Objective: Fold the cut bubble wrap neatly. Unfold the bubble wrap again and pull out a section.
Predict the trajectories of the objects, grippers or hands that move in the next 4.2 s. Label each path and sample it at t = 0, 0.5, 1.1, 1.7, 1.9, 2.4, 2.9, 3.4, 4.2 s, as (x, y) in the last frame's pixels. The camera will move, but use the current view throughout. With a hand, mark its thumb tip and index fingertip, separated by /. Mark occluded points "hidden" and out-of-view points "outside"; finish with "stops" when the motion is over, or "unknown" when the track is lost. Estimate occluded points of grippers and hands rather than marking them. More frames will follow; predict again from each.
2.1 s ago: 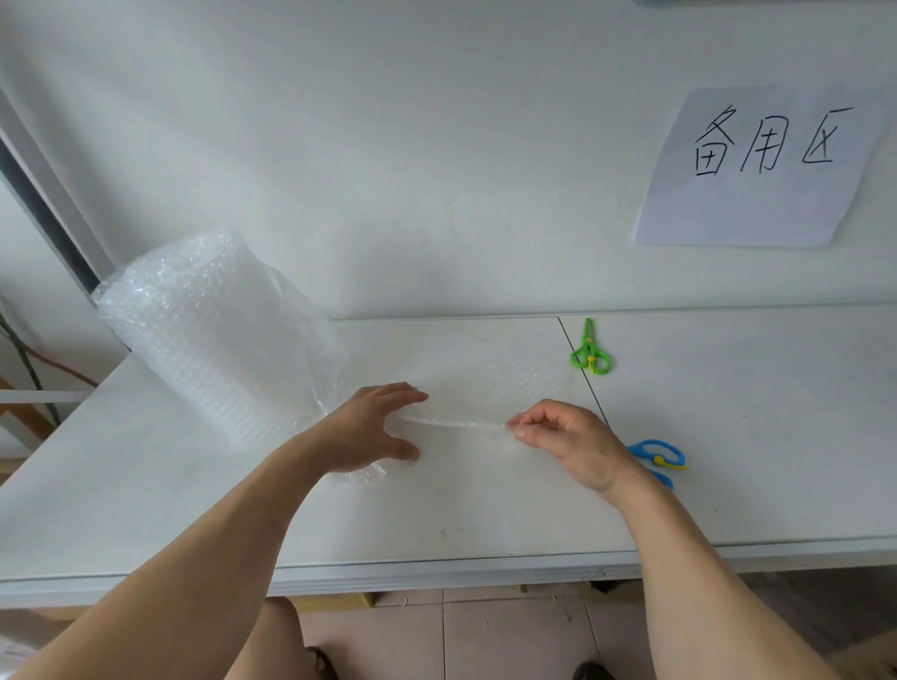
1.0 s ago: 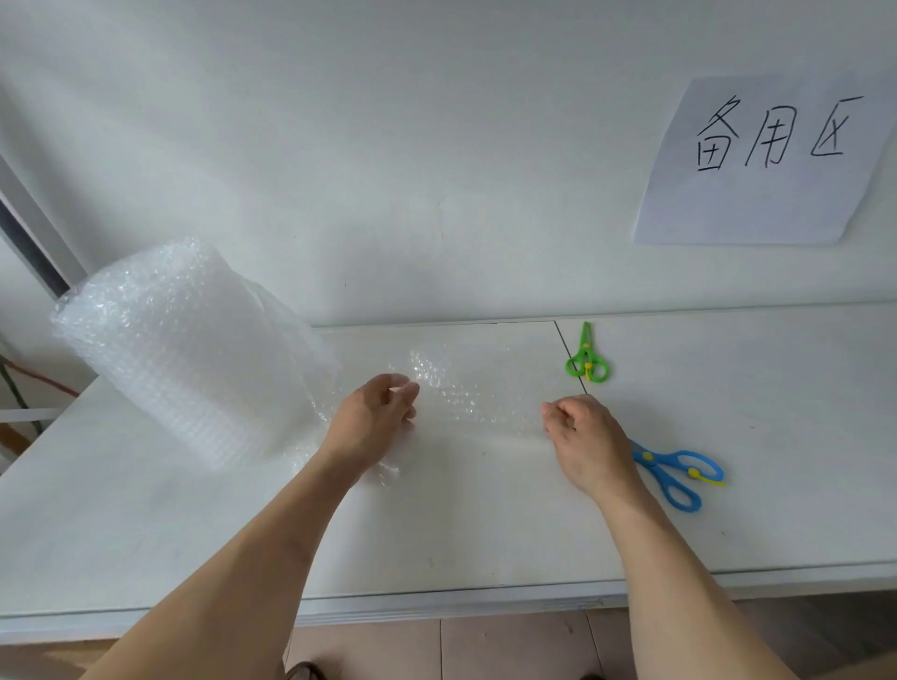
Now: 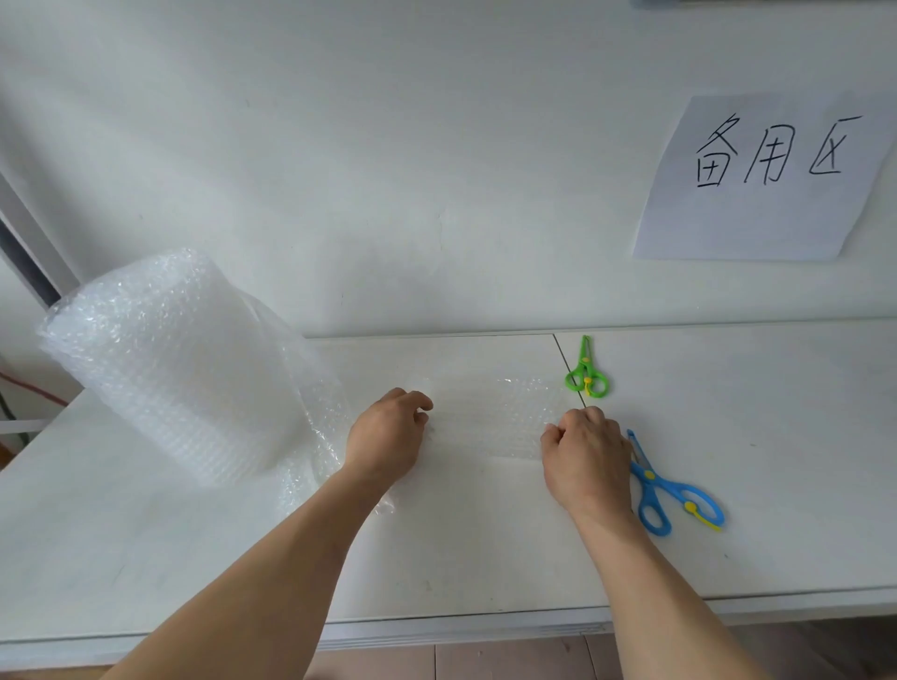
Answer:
folded clear bubble wrap piece: (488, 416) (493, 420) (488, 421) (480, 410) (485, 402) (512, 386) (705, 348) (769, 354) (757, 371)
left hand: (416, 404)/(426, 399) (470, 430)/(435, 401) (444, 410)/(411, 391) (440, 434)/(414, 441) (439, 415)/(420, 420) (485, 409)/(484, 420) (669, 373)/(666, 373) (742, 377)/(738, 378) (593, 396)/(575, 396)
right hand: (559, 425)/(566, 440) (536, 419)/(546, 399) (522, 422)/(564, 402) (538, 450)/(552, 453) (534, 425)/(541, 434) (575, 416)/(563, 422) (766, 382)/(773, 387) (825, 375)/(832, 382) (670, 387)/(662, 389)

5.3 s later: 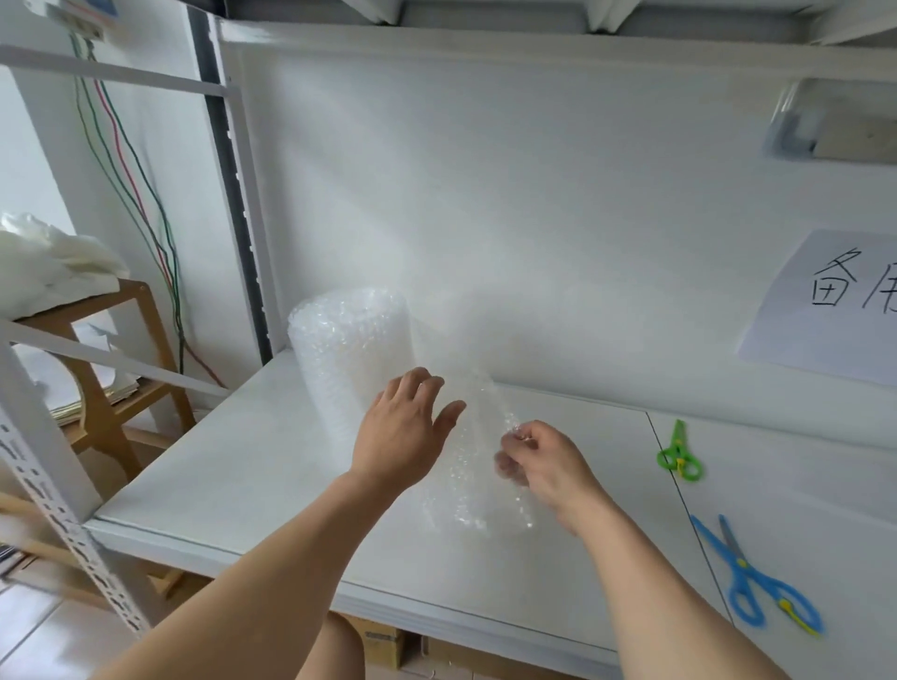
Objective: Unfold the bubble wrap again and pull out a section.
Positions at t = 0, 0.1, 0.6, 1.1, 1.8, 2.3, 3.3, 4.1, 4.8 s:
roll of bubble wrap: (357, 372) (356, 372) (365, 361) (373, 356) (378, 363) (390, 358) (388, 372) stops
blue scissors: (753, 579) (753, 579) (753, 579) (753, 579) (753, 579) (753, 579) (753, 579) (717, 543) (687, 566)
left hand: (457, 402)/(436, 390) (456, 401)/(433, 397) (516, 388)/(503, 331) (514, 406)/(490, 391) (528, 365)/(501, 370) (530, 365)/(502, 364) (510, 444)/(492, 444) (544, 442)/(537, 447) (543, 454)/(537, 442)
right hand: (503, 441)/(504, 445) (519, 434)/(522, 441) (555, 426)/(553, 436) (599, 418)/(595, 422) (567, 442)/(563, 444) (559, 444)/(548, 450) (609, 465)/(591, 462) (719, 548)/(728, 547) (716, 576)/(700, 546)

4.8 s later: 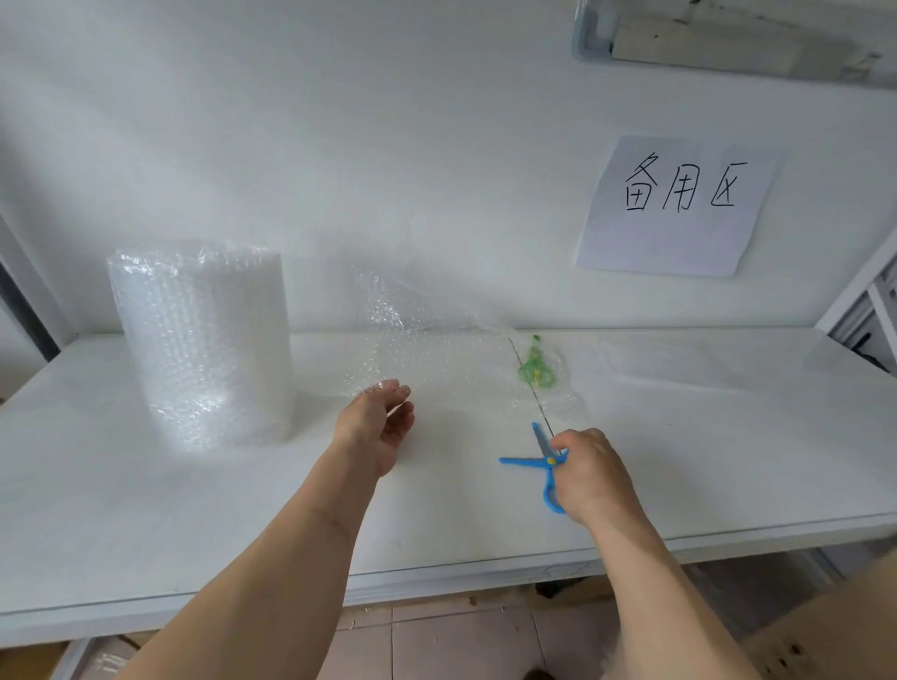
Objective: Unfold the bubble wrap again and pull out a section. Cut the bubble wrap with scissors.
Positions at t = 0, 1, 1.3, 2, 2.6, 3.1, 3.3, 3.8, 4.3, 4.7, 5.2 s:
blue scissors: (548, 463) (464, 488) (462, 487) (451, 476) (404, 393) (373, 404) (371, 404) (395, 406) (386, 389) (398, 382) (407, 377)
left hand: (408, 395)/(401, 385) (394, 381)/(397, 382) (389, 385)/(393, 382) (388, 385)/(393, 386) (389, 385)/(394, 387) (397, 393)/(398, 398) (397, 391)/(400, 398) (391, 384)/(387, 386) (396, 383)/(394, 386) (402, 382)/(397, 385) (411, 389)/(396, 399)
right hand: (568, 466)/(555, 444) (486, 494)/(475, 462) (485, 508)/(470, 465) (487, 487)/(469, 452) (426, 436)/(415, 418) (398, 456)/(383, 436) (381, 454)/(378, 427) (408, 432)/(405, 450) (399, 417)/(398, 439) (397, 428)/(401, 433) (402, 417)/(405, 427)

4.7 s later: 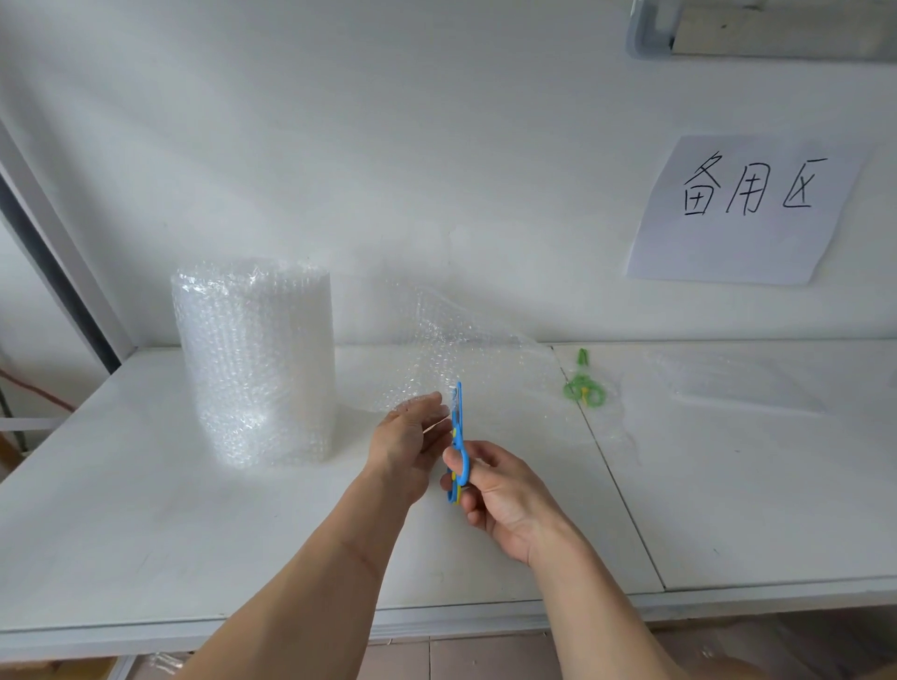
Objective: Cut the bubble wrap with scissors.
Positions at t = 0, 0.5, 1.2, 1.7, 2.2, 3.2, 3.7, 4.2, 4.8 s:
blue scissors: (458, 443) (462, 440) (462, 436) (463, 434) (467, 425) (464, 401) (465, 389) stops
left hand: (443, 401)/(438, 404) (453, 409)/(438, 419) (457, 408)/(439, 421) (455, 400)/(443, 413) (460, 402)/(447, 411) (455, 407)/(453, 418) (451, 413)/(440, 421) (445, 414)/(430, 422) (451, 401)/(459, 403)
right hand: (440, 452)/(443, 457) (445, 442)/(448, 450) (446, 433)/(448, 446) (444, 434)/(447, 441) (449, 422)/(451, 434) (449, 396)/(449, 412) (450, 386)/(455, 400) stops

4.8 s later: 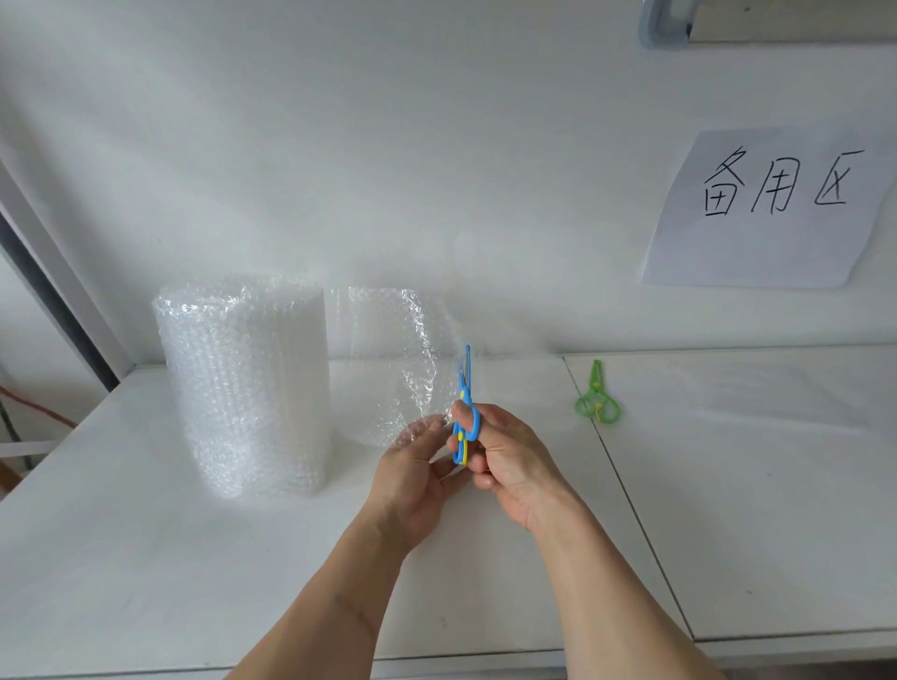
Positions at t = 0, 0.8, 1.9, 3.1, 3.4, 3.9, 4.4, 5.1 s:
blue scissors: (465, 407) (463, 391) (478, 360) (484, 338) (484, 335) (488, 326) (495, 402) (592, 451)
left hand: (453, 423)/(463, 424) (442, 434)/(459, 433) (447, 436)/(461, 438) (448, 436)/(461, 436) (447, 437)/(461, 437) (448, 439)/(460, 438) (447, 432)/(457, 432) (457, 447)/(434, 441)
right hand: (449, 404)/(452, 421) (449, 387)/(449, 404) (462, 354)/(467, 369) (469, 329)/(469, 348) (470, 326)/(471, 345) (473, 319)/(474, 337) (475, 416)/(497, 418) (598, 475)/(613, 475)

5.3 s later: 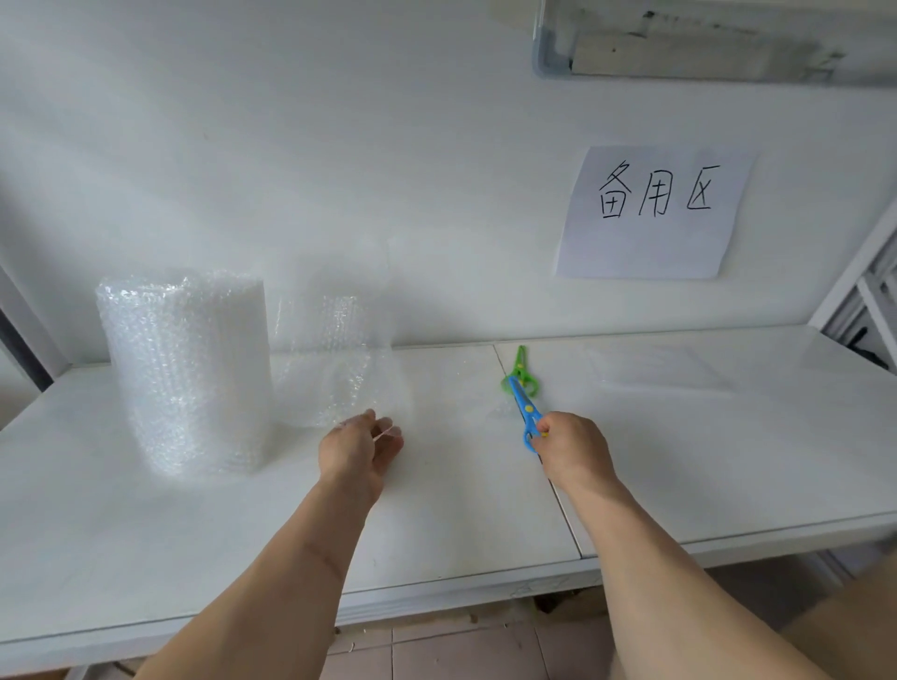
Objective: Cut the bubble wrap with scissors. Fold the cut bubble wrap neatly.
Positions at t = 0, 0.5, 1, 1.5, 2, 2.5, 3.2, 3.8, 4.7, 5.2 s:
clear bubble wrap piece: (465, 416) (465, 416) (465, 416) (444, 436) (405, 457) (408, 481) (407, 489) (411, 486) (395, 490) (399, 494)
left hand: (380, 420)/(380, 417) (388, 444)/(387, 443) (358, 426)/(365, 426) (345, 382)/(361, 396) (336, 409)/(346, 402) (347, 483)/(341, 449) (329, 466)/(336, 444) (327, 465)/(331, 441) (326, 457)/(326, 441) (362, 468)/(334, 467)
right hand: (540, 437)/(542, 444) (433, 443)/(446, 418) (398, 446)/(423, 408) (392, 464)/(406, 445) (442, 480)/(436, 494) (465, 411)/(458, 456) (489, 415)/(486, 422) (467, 431)/(470, 448) (448, 462)/(455, 440) (421, 470)/(453, 463)

